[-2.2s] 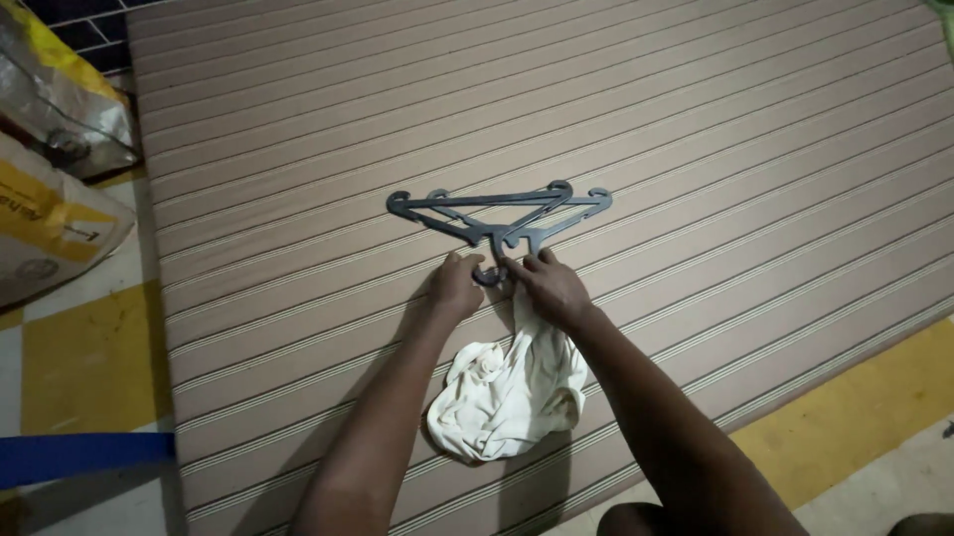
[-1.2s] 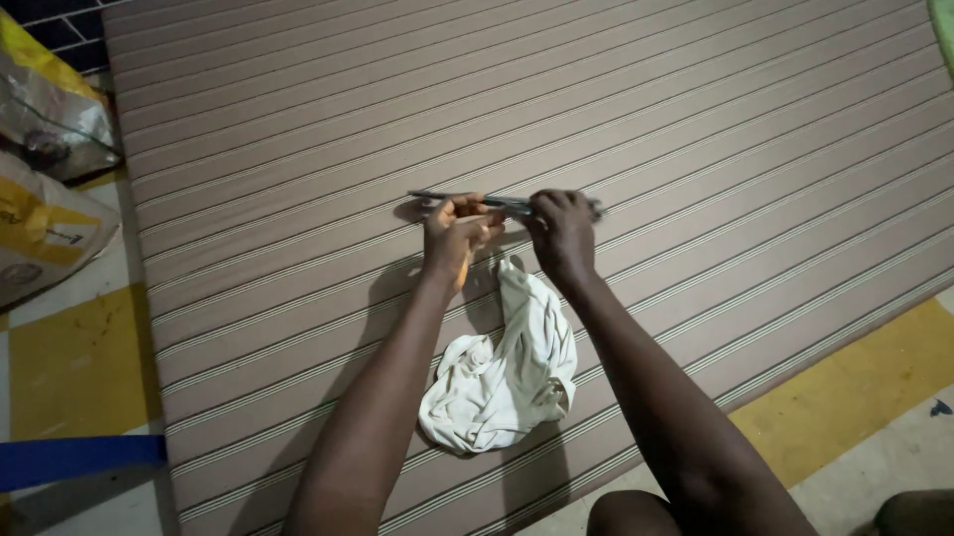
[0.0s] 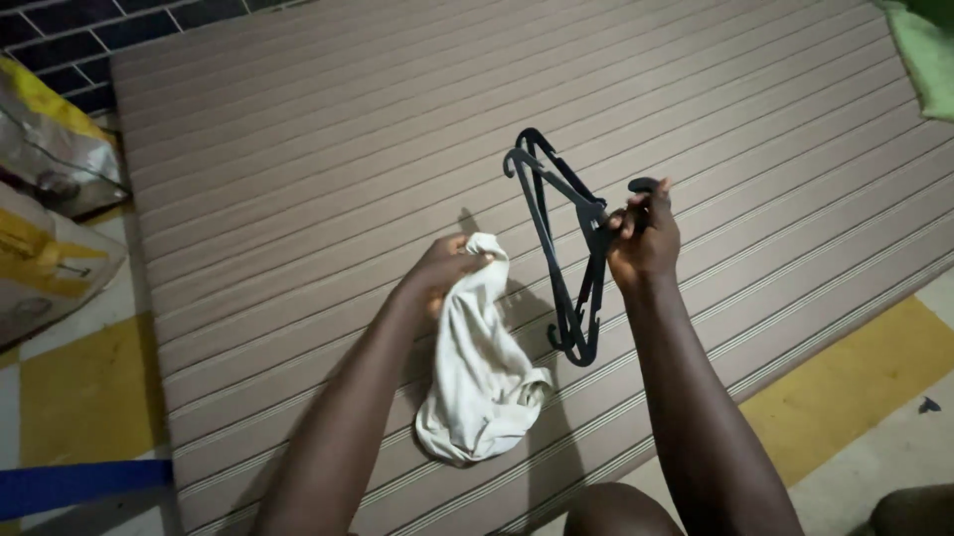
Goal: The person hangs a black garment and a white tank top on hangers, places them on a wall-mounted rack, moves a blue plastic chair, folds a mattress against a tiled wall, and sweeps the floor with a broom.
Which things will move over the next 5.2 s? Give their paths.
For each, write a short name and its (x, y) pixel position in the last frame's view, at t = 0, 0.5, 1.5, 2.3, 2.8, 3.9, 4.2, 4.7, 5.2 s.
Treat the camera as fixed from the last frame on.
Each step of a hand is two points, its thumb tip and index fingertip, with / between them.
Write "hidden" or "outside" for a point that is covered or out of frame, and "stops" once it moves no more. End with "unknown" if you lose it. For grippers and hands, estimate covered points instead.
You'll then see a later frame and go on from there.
pair of black plastic hangers: (566, 243) (532, 254) (448, 271) outside outside outside outside outside outside
white tank top: (477, 365) (423, 319) hidden hidden hidden hidden hidden hidden hidden
left hand: (489, 263)/(491, 251) (431, 200)/(443, 194) (367, 383)/(381, 306) (85, 531)/(208, 483) outside outside outside outside/(299, 480) unknown
right hand: (674, 183)/(638, 203) (626, 187)/(581, 195) (414, 366)/(438, 314) outside outside outside outside outside outside

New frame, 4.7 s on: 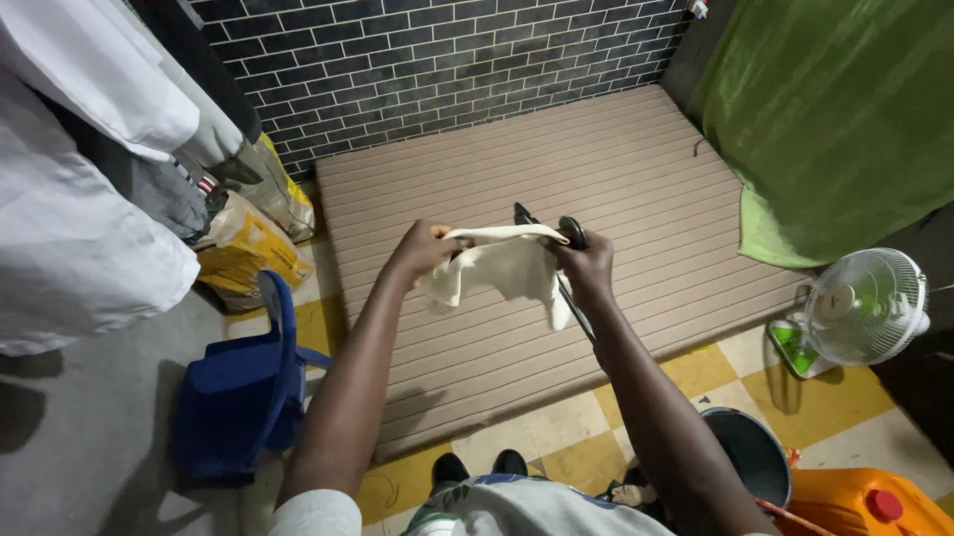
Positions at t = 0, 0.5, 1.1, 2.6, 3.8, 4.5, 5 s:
pair of black plastic hangers: (560, 275) (574, 292) (568, 293) (546, 266) (502, 231) (499, 200) (495, 180)
white tank top: (504, 268) (504, 257) (477, 254) (443, 245) (466, 306) (457, 280) (469, 291)
left hand: (467, 252)/(465, 246) (452, 191)/(458, 191) (473, 211)/(467, 170) (444, 191)/(456, 169) (478, 224)/(484, 217) (470, 202)/(458, 189) (453, 191)/(443, 178)
right hand: (543, 239)/(547, 240) (564, 235)/(567, 239) (559, 244)/(564, 228) (615, 217)/(591, 226) (585, 192)/(594, 198) (474, 269)/(469, 254) (530, 263)/(539, 257)

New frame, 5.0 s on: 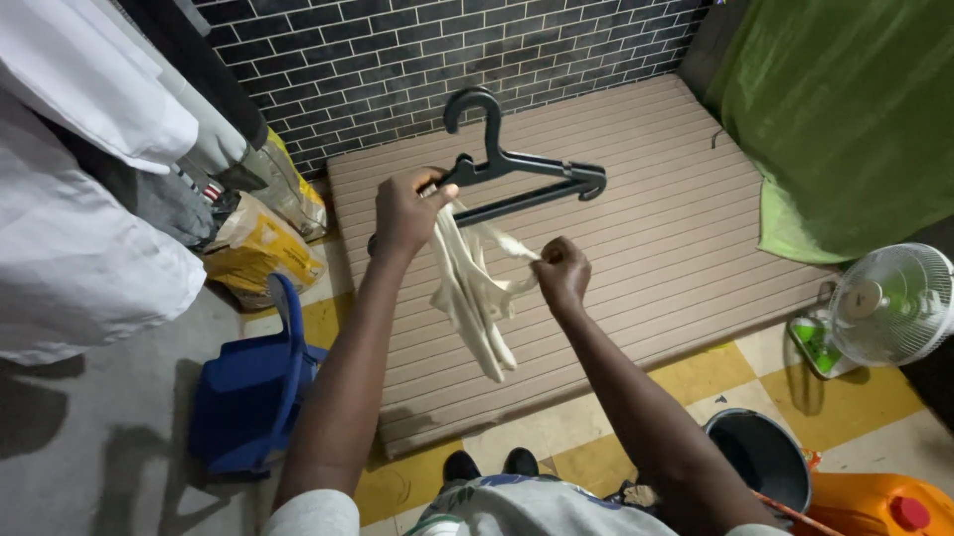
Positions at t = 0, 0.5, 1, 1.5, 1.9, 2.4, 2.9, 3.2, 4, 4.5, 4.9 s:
pair of black plastic hangers: (499, 179) (486, 180) (467, 207) (478, 226) (474, 219) (464, 220) (380, 230) (228, 216) outside hidden hidden
white tank top: (474, 290) (468, 281) (496, 287) (490, 307) (483, 278) (471, 294) (421, 331) (346, 331) (12, 291) outside outside
left hand: (456, 190)/(447, 177) (442, 193)/(436, 184) (420, 208)/(416, 202) (444, 233)/(436, 223) (446, 222)/(441, 208) (420, 236)/(399, 222) (330, 267)/(294, 280) (177, 273)/(149, 276) outside unknown
right hand: (537, 262)/(545, 255) (561, 237)/(550, 232) (578, 216)/(569, 216) (542, 218)/(538, 208) (540, 229)/(543, 210) (537, 210)/(533, 204) (472, 200)/(469, 193) (399, 163)/(390, 143) outside unknown

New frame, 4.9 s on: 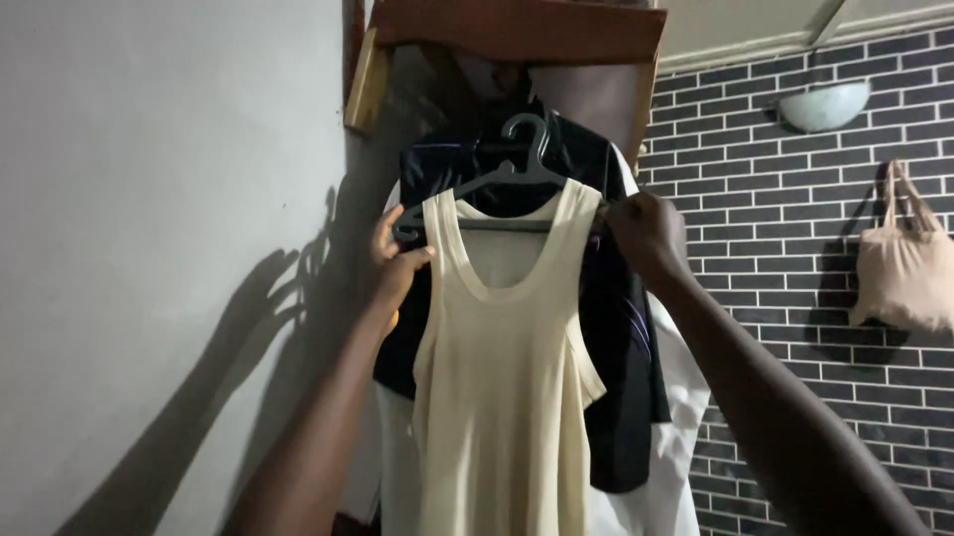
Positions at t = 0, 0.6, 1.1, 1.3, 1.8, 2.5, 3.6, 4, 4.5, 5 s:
pair of black plastic hangers: (514, 186) (496, 125) (497, 145) (492, 137) (464, 147) hidden hidden hidden hidden hidden
white tank top: (504, 380) (477, 304) (487, 304) (485, 305) (461, 321) (461, 321) hidden hidden hidden hidden
left hand: (431, 256)/(401, 214) (455, 218)/(440, 164) (468, 230)/(451, 174) (466, 240)/(450, 187) (491, 333)/(481, 285) outside outside outside outside outside
right hand: (612, 208)/(616, 221) (574, 143)/(587, 150) (568, 146)/(582, 145) (583, 157)/(594, 145) (632, 302)/(633, 282) outside unknown

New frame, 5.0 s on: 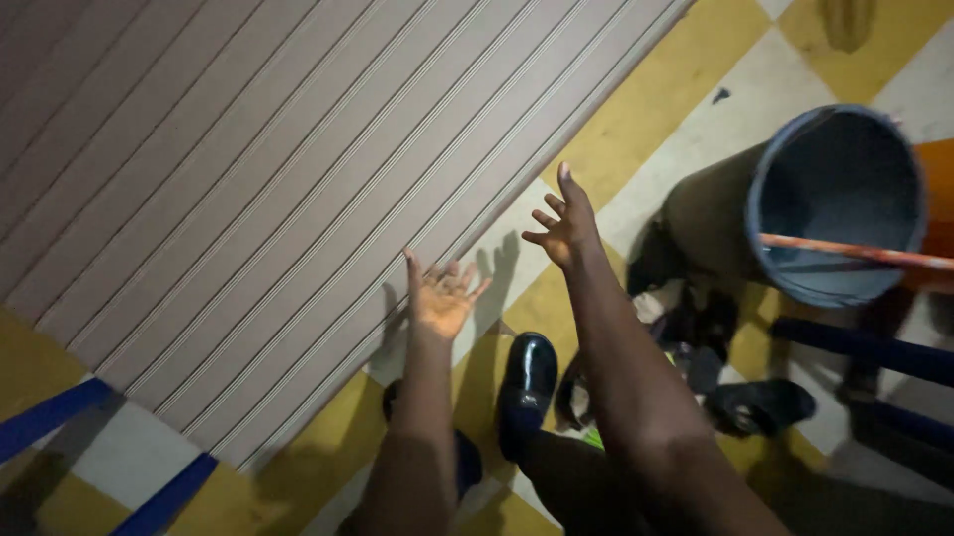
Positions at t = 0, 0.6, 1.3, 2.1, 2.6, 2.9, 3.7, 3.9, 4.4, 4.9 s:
brown striped mattress: (224, 127) (231, 111) (193, 48) (174, 14) outside outside outside outside outside outside
left hand: (410, 255)/(432, 263) (390, 271)/(424, 262) (394, 231)/(411, 224) (385, 228)/(400, 215) (508, 208)/(502, 202) (489, 209)/(478, 194) (516, 249)/(523, 245) (534, 191)/(555, 194) (492, 197)/(503, 190) (444, 223)/(455, 211)
right hand: (568, 167)/(567, 176) (517, 153)/(506, 167) (540, 134)/(525, 141) (541, 121)/(526, 137) (535, 124)/(518, 139) (543, 136)/(518, 155) (605, 153)/(597, 179) (585, 157)/(565, 165) (554, 185)/(545, 211) (651, 89)/(621, 127)

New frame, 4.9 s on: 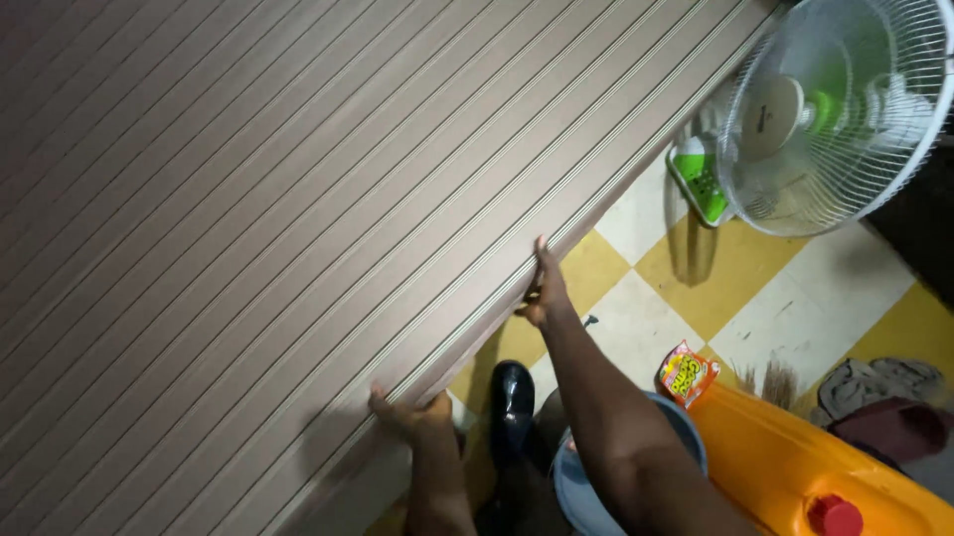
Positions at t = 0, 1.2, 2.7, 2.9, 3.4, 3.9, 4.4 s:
brown striped mattress: (276, 186) (277, 234) (69, 105) (11, 61) outside outside outside
left hand: (374, 387)/(390, 366) (297, 386)/(324, 374) outside/(14, 138) outside outside outside outside
right hand: (547, 239)/(540, 260) (528, 214)/(524, 228) outside/(411, 28) outside outside outside outside

